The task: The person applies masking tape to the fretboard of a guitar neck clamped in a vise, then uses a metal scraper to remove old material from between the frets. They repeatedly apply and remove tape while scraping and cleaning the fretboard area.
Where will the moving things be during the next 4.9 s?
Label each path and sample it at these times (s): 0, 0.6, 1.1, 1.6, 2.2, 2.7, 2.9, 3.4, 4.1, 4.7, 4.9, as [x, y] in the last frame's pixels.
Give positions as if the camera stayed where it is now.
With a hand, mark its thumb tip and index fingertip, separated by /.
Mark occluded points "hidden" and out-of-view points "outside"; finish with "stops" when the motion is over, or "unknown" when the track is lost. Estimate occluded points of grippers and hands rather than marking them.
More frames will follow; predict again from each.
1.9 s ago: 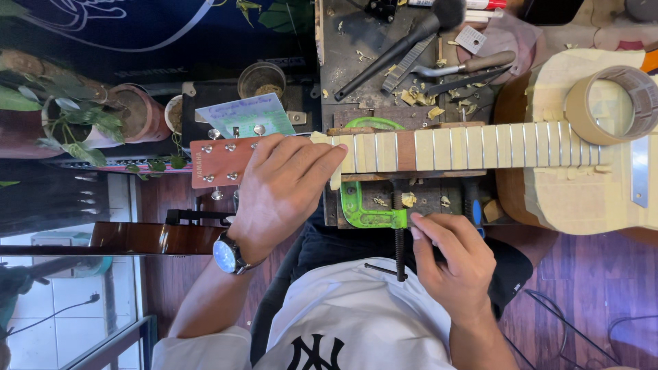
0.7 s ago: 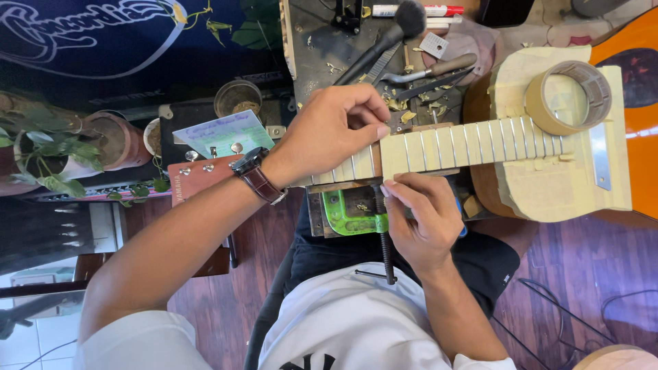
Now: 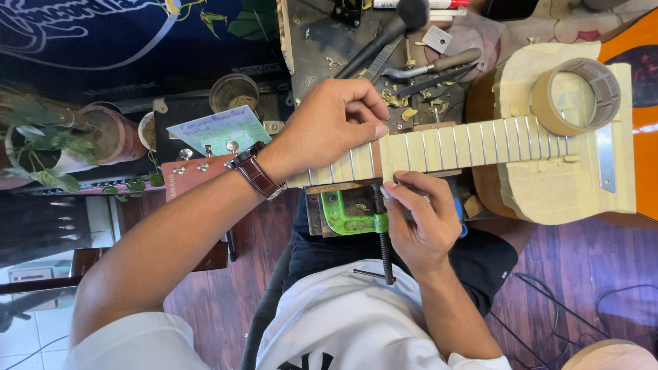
flat metal scraper blade: [606, 159] [606, 159] [606, 159] [606, 159] [606, 159] [606, 159] [606, 159] [606, 159] [602, 145] [483, 183] [406, 172]
left hand: [381, 131]/[389, 121] [380, 130]/[387, 118] [374, 142]/[380, 137] [381, 170]/[385, 137] [385, 161]/[397, 152] [375, 143]/[384, 146] [374, 141]/[383, 146] [381, 132]/[358, 156] [348, 162]/[346, 137] [350, 166]/[337, 138] [356, 174]/[337, 138]
right hand: [388, 182]/[388, 185] [389, 180]/[388, 183] [404, 210]/[397, 218] [407, 221]/[402, 228] [409, 221]/[405, 225] [409, 224]/[405, 228] [409, 226]/[405, 229] [635, 214]/[633, 206] [606, 153]/[615, 160] [498, 193]/[518, 165] [423, 183]/[423, 161]

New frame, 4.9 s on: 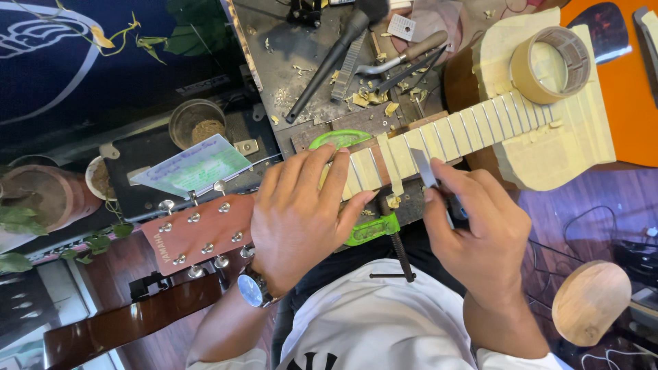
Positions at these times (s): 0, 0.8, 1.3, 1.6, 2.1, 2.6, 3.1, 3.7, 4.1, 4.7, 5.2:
flat metal scraper blade: [428, 177] [399, 167] [392, 163] [397, 172] [414, 202] [432, 205] [426, 198] [440, 204] [449, 204] [433, 198] [432, 197]
left hand: [374, 189]/[344, 155] [370, 190]/[342, 154] [369, 188]/[342, 155] [371, 189]/[343, 155] [373, 190]/[346, 154] [388, 192]/[355, 152] [384, 189]/[354, 151] [385, 187]/[354, 152] [400, 183]/[385, 158] [399, 177]/[387, 155] [397, 174]/[387, 155]
right hand: [443, 183]/[440, 162] [412, 172]/[402, 160] [407, 175]/[397, 158] [410, 190]/[399, 170] [425, 224]/[416, 202] [449, 222]/[435, 209] [441, 213]/[429, 200] [455, 215]/[443, 207] [464, 209]/[456, 204] [449, 208]/[436, 198] [448, 208]/[436, 199]

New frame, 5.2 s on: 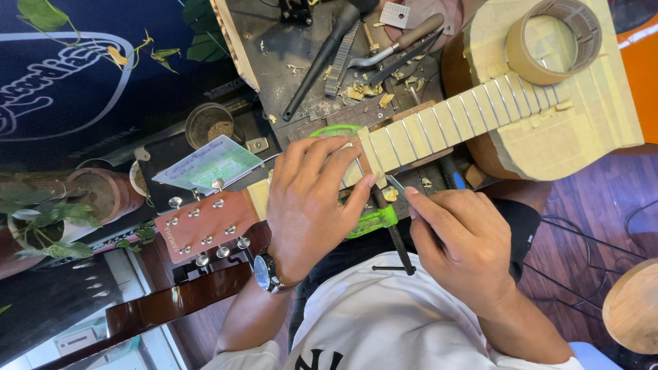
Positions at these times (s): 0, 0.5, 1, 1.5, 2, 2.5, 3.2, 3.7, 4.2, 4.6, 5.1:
flat metal scraper blade: [403, 191] [399, 200] [474, 194] [516, 197] [534, 198] [553, 202] [523, 199] [393, 163] [375, 151] stops
left hand: [370, 169]/[358, 150] [370, 171]/[358, 151] [365, 171]/[356, 160] [358, 166]/[356, 165] [355, 161]/[367, 174] [346, 102]/[340, 107] [290, 129]/[292, 142] [288, 154]/[286, 163] [289, 155]/[289, 163] [286, 153]/[288, 167] [286, 153]/[288, 170]
right hand: [426, 201]/[408, 193] [415, 206]/[402, 200] [492, 201]/[484, 192] [534, 200]/[529, 195] [550, 203]/[547, 194] [568, 209]/[570, 198] [538, 204]/[553, 182] [407, 173]/[400, 154] [391, 162]/[378, 147] stops

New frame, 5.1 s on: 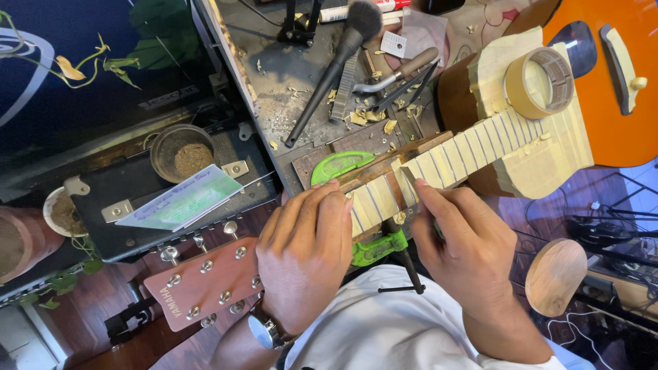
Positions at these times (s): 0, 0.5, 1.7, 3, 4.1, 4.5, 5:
flat metal scraper blade: [415, 187] [418, 195] [520, 211] [546, 187] [576, 118] [574, 118] [580, 130]
left hand: [342, 196]/[340, 212] [347, 197]/[342, 206] [389, 171]/[384, 190] [414, 198]/[426, 167] [401, 210]/[391, 146] [407, 212]/[403, 143] [386, 180]/[385, 191]
right hand: [432, 196]/[420, 183] [435, 213]/[422, 196] [532, 216]/[534, 208] [557, 197]/[561, 184] [579, 124]/[590, 110] [573, 126]/[582, 118] [543, 121]/[549, 99]

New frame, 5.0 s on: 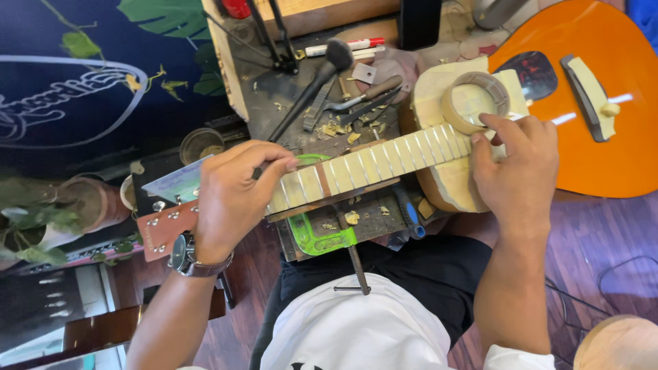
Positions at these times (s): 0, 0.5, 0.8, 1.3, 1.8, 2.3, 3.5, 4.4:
roll of masking tape: [475, 104] [451, 156] [403, 210] [379, 249] [353, 267] [342, 249] [341, 247] [344, 252]
left hand: [291, 157]/[289, 165] [340, 165]/[351, 158] [407, 245]/[391, 233] [370, 290]/[366, 272] [345, 253]/[349, 247] [311, 163]/[303, 169] [318, 154]/[310, 165] [337, 222]/[322, 182]
right hand: [481, 135]/[484, 115] [484, 190]/[468, 179] [438, 237]/[417, 232] [377, 279]/[371, 271] [360, 293]/[355, 288] [338, 286]/[332, 274] [346, 273]/[335, 270] [350, 273]/[340, 270]

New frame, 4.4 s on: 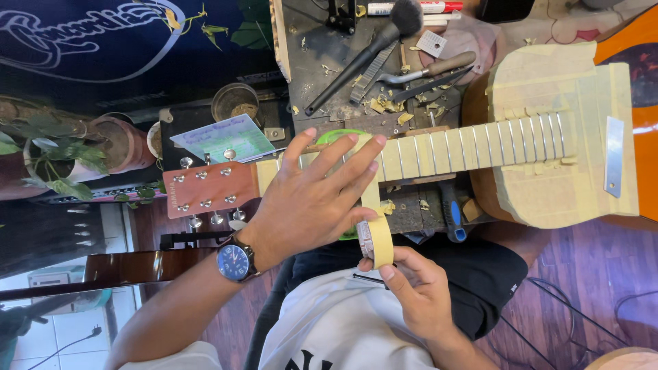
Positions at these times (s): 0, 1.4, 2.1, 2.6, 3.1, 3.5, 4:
roll of masking tape: [376, 242] [377, 233] [378, 232] [356, 277] [268, 231] [271, 123] [339, 91]
flat metal scraper blade: [614, 157] [615, 145] [525, 159] [433, 173] [397, 107] [434, 94] [404, 101]
left hand: [380, 212]/[371, 164] [388, 254]/[394, 253] [388, 255]/[392, 261] [357, 313]/[378, 312] [276, 270]/[299, 256] [324, 170]/[303, 151] [361, 125]/[355, 112]
right hand: [383, 267]/[372, 261] [615, 158]/[622, 162] [406, 194]/[389, 198] [435, 178]/[434, 173] [399, 118]/[393, 114] [427, 108]/[424, 110] [409, 107]/[413, 111]

